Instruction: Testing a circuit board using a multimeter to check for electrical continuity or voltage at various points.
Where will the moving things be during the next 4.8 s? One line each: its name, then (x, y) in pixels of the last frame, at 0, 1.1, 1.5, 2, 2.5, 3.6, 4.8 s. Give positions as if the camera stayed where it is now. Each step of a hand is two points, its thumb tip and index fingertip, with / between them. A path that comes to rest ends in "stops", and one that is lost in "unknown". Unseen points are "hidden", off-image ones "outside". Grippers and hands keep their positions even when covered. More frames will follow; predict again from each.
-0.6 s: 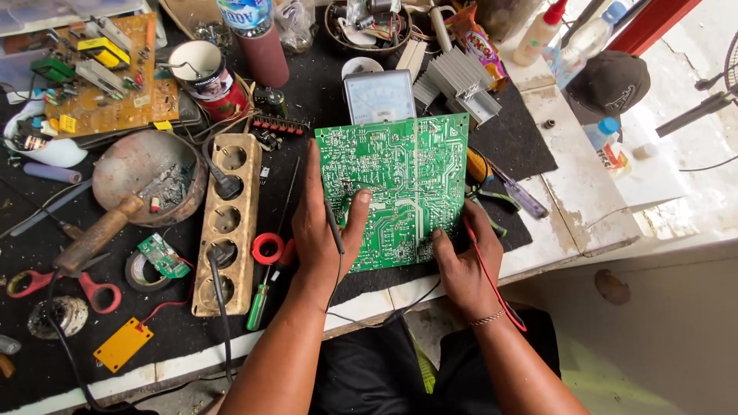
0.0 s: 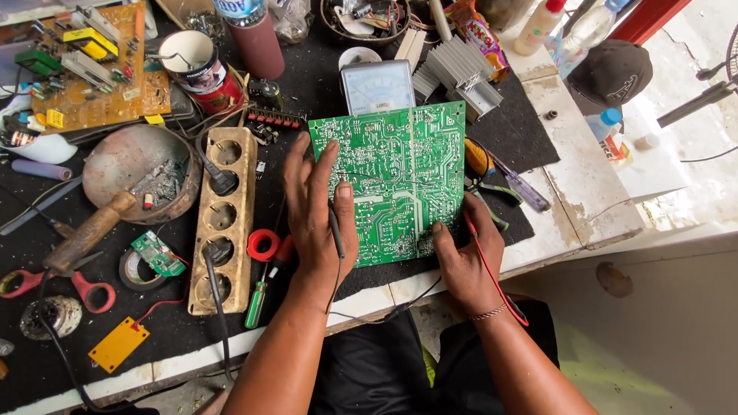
black multimeter probe: (337, 233) (340, 246) (341, 244) (338, 243) (336, 247) (309, 227) (315, 229)
left hand: (343, 185)/(337, 144) (356, 204)/(377, 206) (358, 205)/(374, 208) (358, 205)/(373, 209) (353, 203)/(373, 198) (324, 181)/(299, 139) (324, 186)/(306, 145)

